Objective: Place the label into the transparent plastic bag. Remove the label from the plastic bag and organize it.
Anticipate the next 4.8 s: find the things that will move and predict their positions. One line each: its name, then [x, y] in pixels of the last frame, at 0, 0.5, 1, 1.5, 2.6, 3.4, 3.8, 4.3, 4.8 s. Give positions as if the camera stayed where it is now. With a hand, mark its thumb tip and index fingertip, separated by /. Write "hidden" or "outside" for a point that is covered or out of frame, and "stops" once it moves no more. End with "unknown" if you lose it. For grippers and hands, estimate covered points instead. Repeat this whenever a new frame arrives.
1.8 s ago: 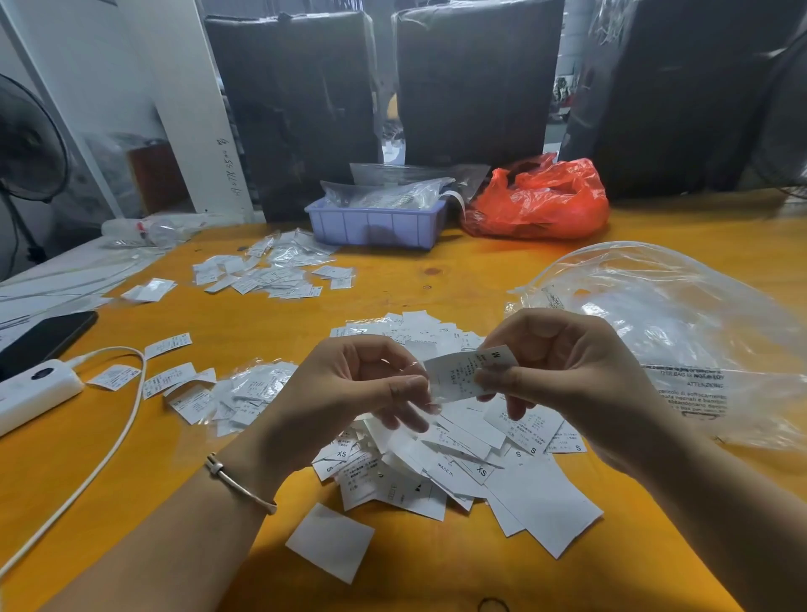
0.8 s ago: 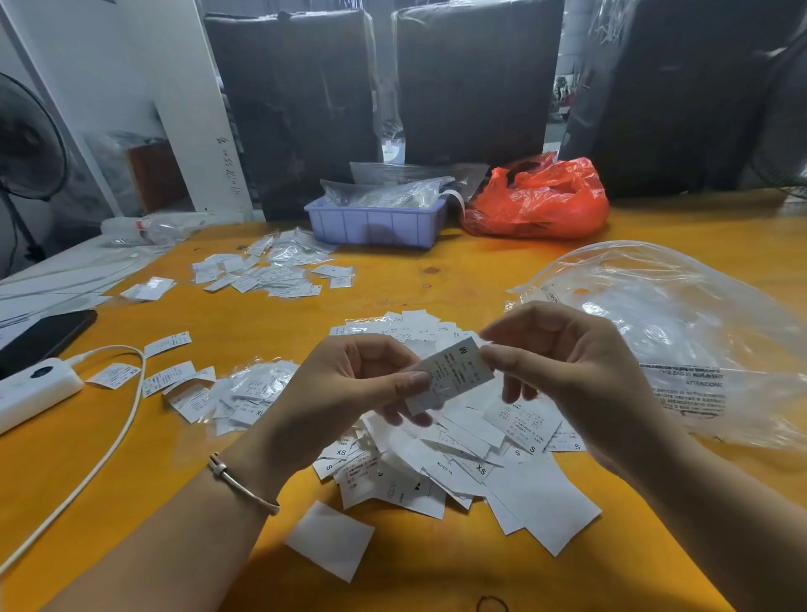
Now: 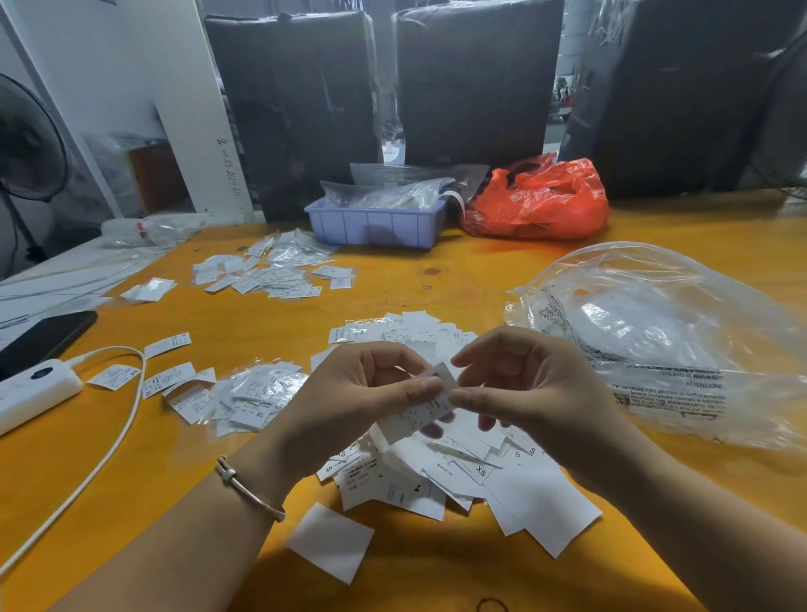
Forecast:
white printed label: [417, 406] [372, 361] hidden hidden hidden hidden hidden hidden hidden
small transparent plastic bag: [417, 406] [372, 362] [280, 386] hidden hidden hidden hidden hidden hidden
small transparent plastic bag: hidden hidden hidden hidden [433, 399] [431, 376] [428, 383] [428, 400] [448, 388]
left hand: [440, 380]/[441, 384] [368, 357]/[363, 360] [278, 367]/[260, 382] [343, 359]/[352, 354] [435, 378]/[429, 321] [418, 380]/[409, 389] [427, 381]/[424, 374] [442, 380]/[439, 388] [434, 393]/[439, 394]
right hand: [453, 399]/[458, 370] [485, 374]/[482, 352] [521, 348]/[517, 337] [583, 339]/[606, 337] [460, 395]/[447, 385] [489, 375]/[491, 364] [452, 416]/[454, 391] [440, 406]/[445, 408] [472, 360]/[471, 374]

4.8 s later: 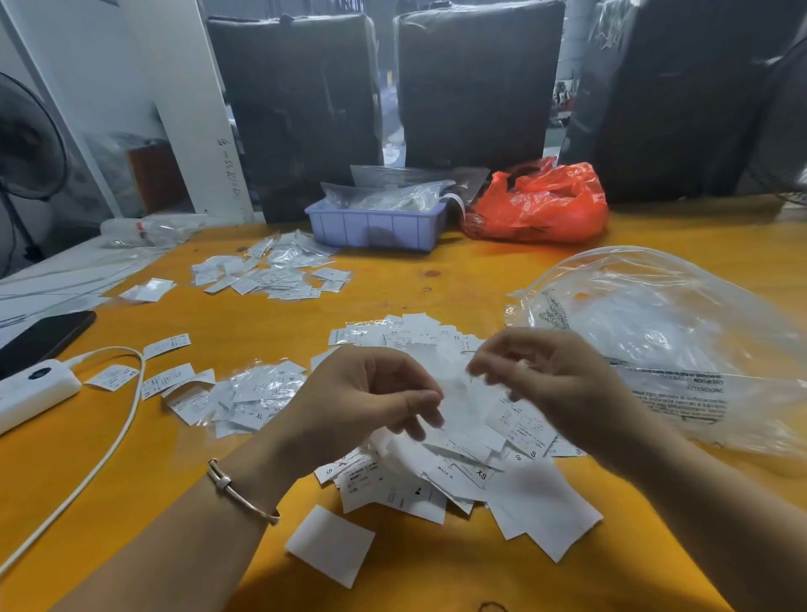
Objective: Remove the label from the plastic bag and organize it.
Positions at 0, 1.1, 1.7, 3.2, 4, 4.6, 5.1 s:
small transparent plastic bag: [449, 391] [433, 381] [433, 380] [439, 375] stops
white XS size label: [522, 427] [525, 425] [519, 418] [512, 341] [506, 355] [480, 388] [518, 341]
left hand: [435, 396]/[440, 397] [424, 380]/[426, 384] [426, 385]/[428, 387] [426, 378]/[431, 378] [429, 377]/[434, 380] [436, 381]/[435, 384] [427, 380]/[435, 378]
right hand: [473, 363]/[472, 377] [492, 429]/[498, 394] [504, 427]/[495, 410] [504, 345]/[513, 283] [495, 357]/[502, 302] [474, 388]/[463, 341] [506, 343]/[512, 304]

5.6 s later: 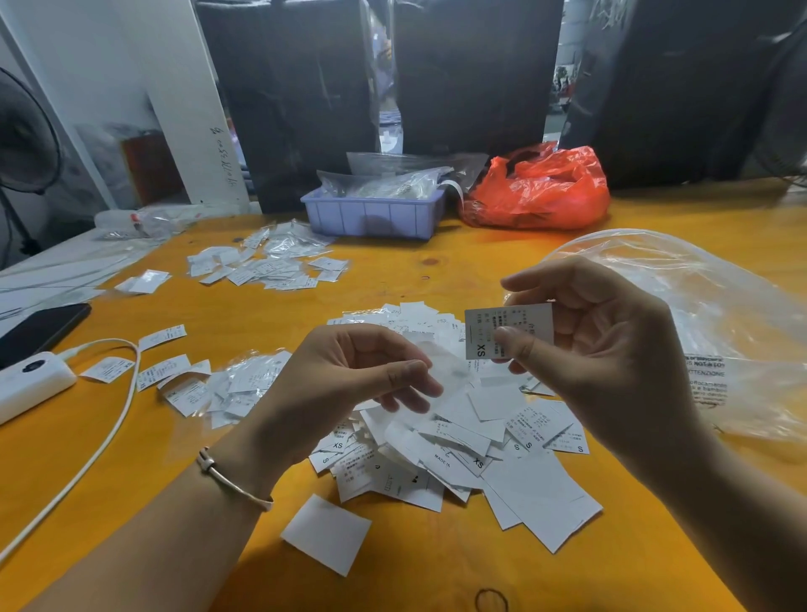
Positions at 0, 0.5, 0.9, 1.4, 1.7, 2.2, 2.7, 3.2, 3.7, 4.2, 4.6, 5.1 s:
small transparent plastic bag: [439, 367] [440, 368] [441, 374] [442, 372] [440, 371] [439, 371] [439, 370] [438, 369] [436, 369] [437, 370] [435, 371] [435, 385]
white XS size label: [508, 332] [500, 339] [502, 330] [513, 332] [515, 336] [506, 350] [508, 342] [506, 347] [496, 355] [491, 343] [495, 350] [466, 377]
left hand: [430, 367]/[432, 366] [426, 364]/[432, 367] [425, 367]/[436, 371] [428, 366]/[437, 372] [425, 366]/[431, 371] [422, 369]/[431, 368] [422, 367]/[431, 369] [421, 365]/[430, 367] [422, 365]/[431, 367] [425, 371]/[434, 373] [422, 364]/[431, 366] [434, 380]/[441, 380]
right hand: [494, 335]/[502, 290] [491, 343]/[488, 297] [491, 338]/[499, 289] [502, 337]/[504, 287] [506, 342]/[503, 291] [500, 357]/[488, 311] [495, 345]/[493, 301] [499, 347]/[495, 305] [493, 360]/[485, 318] [478, 341]/[485, 308] [483, 356]/[484, 314] [460, 384]/[456, 347]

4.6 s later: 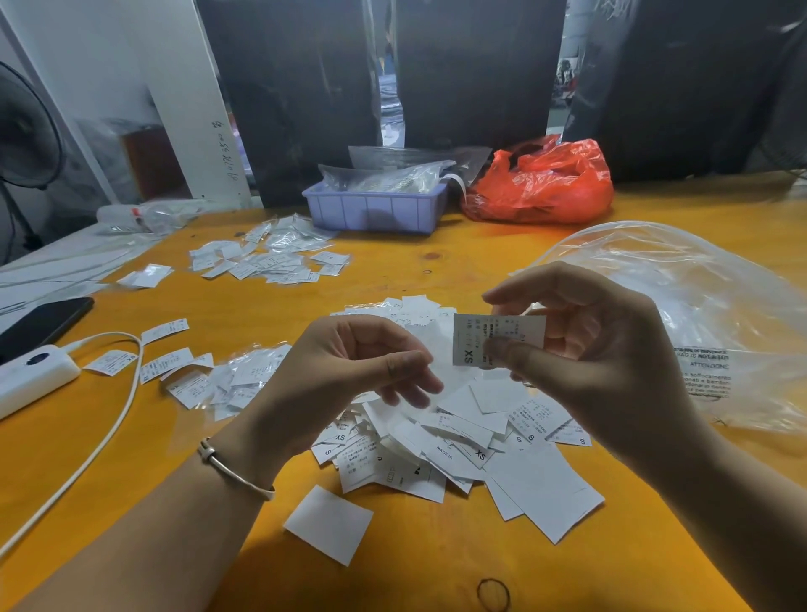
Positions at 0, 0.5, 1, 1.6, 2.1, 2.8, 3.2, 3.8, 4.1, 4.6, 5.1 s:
small transparent plastic bag: [438, 362] [437, 376] [440, 364] [440, 359] [441, 355] [433, 356] [434, 372] [434, 385] [440, 398] [439, 385] [436, 387]
white XS size label: [498, 341] [469, 369] [502, 323] [499, 326] [508, 316] [485, 343] [473, 363] [471, 390] [475, 407] [508, 313] [490, 341]
left hand: [424, 356]/[433, 358] [436, 372]/[444, 371] [422, 349]/[437, 354] [424, 357]/[433, 357] [426, 355]/[437, 356] [423, 354]/[434, 356] [430, 361]/[439, 367] [438, 381]/[434, 377] [441, 377]/[445, 386] [439, 382]/[443, 375] [436, 384]/[443, 377]
right hand: [485, 347]/[487, 305] [462, 376]/[459, 338] [499, 318]/[495, 302] [497, 332]/[491, 304] [499, 323]/[497, 298] [482, 347]/[473, 323] [466, 367]/[454, 344] [456, 368]/[456, 377] [455, 382]/[462, 392] [506, 313]/[509, 266] [493, 333]/[483, 291]

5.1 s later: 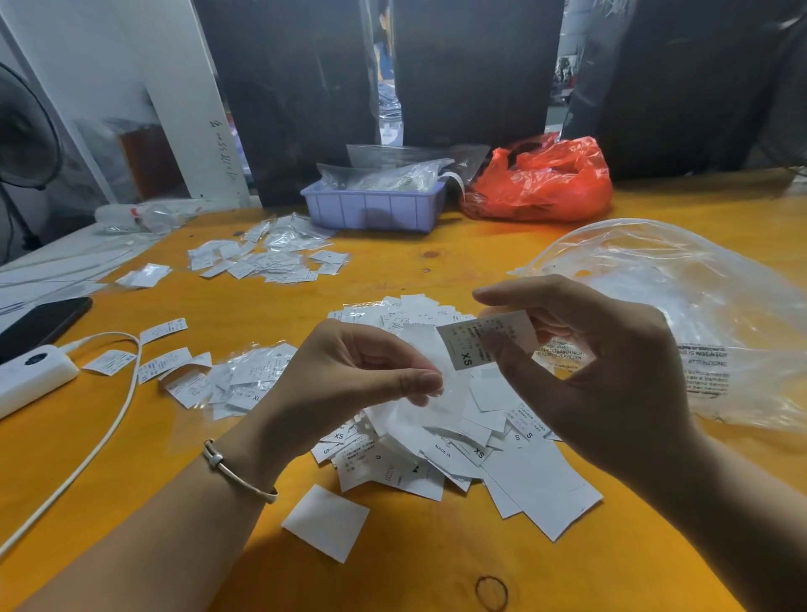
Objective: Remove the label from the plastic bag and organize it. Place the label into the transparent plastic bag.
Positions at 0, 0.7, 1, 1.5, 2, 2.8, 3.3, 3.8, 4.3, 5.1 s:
small transparent plastic bag: [434, 385] [432, 391] [437, 371] [418, 390] [443, 400] [273, 369] [266, 372] [258, 376] [249, 380] [249, 380]
white XS size label: [487, 339] [463, 372] [443, 364] [418, 390] [444, 402] [275, 372] hidden hidden hidden [248, 383]
small transparent plastic bag: hidden hidden hidden hidden hidden hidden hidden [592, 314] [604, 301] [435, 401]
left hand: [434, 382]/[441, 375] [443, 376]/[447, 377] [436, 363]/[438, 374] [437, 348]/[442, 368] [445, 366]/[450, 372] [265, 341]/[273, 346] [296, 317]/[296, 310] [384, 347]/[388, 341] [387, 349]/[393, 343] [432, 373]/[437, 372]
right hand: [490, 331]/[479, 289] [456, 358]/[445, 319] [468, 348]/[463, 324] [444, 376]/[440, 350] [458, 364]/[457, 329] [513, 319]/[505, 302] [587, 313]/[611, 295] [606, 308]/[607, 321] [638, 284]/[628, 293] [448, 376]/[441, 369]

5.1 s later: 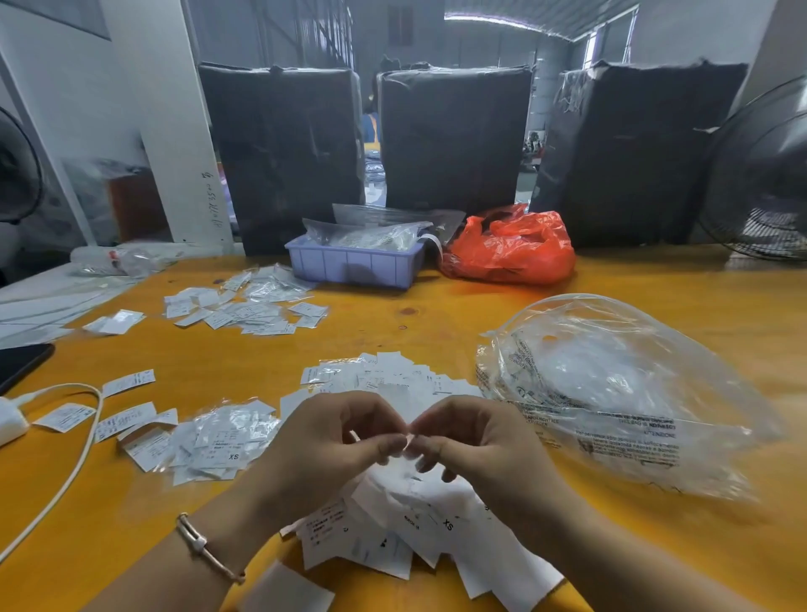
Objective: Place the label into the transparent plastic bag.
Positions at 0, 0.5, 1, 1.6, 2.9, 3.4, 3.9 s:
small transparent plastic bag: [406, 469] [385, 410] [386, 413] [391, 413] [392, 414] [393, 415] [399, 415]
white printed label: hidden [438, 472] [431, 472] [440, 434] [443, 420] [448, 409] [453, 394]
left hand: [404, 439]/[409, 439] [366, 392]/[362, 406] [361, 402]/[369, 404] [366, 405]/[372, 407] [374, 411]/[378, 402] [384, 421]/[385, 410] [395, 414]/[410, 421]
right hand: [420, 443]/[412, 437] [398, 497]/[401, 446] [438, 462]/[442, 469] [456, 429]/[428, 399] [456, 427]/[458, 408] [456, 424]/[459, 366] [472, 391]/[470, 358]

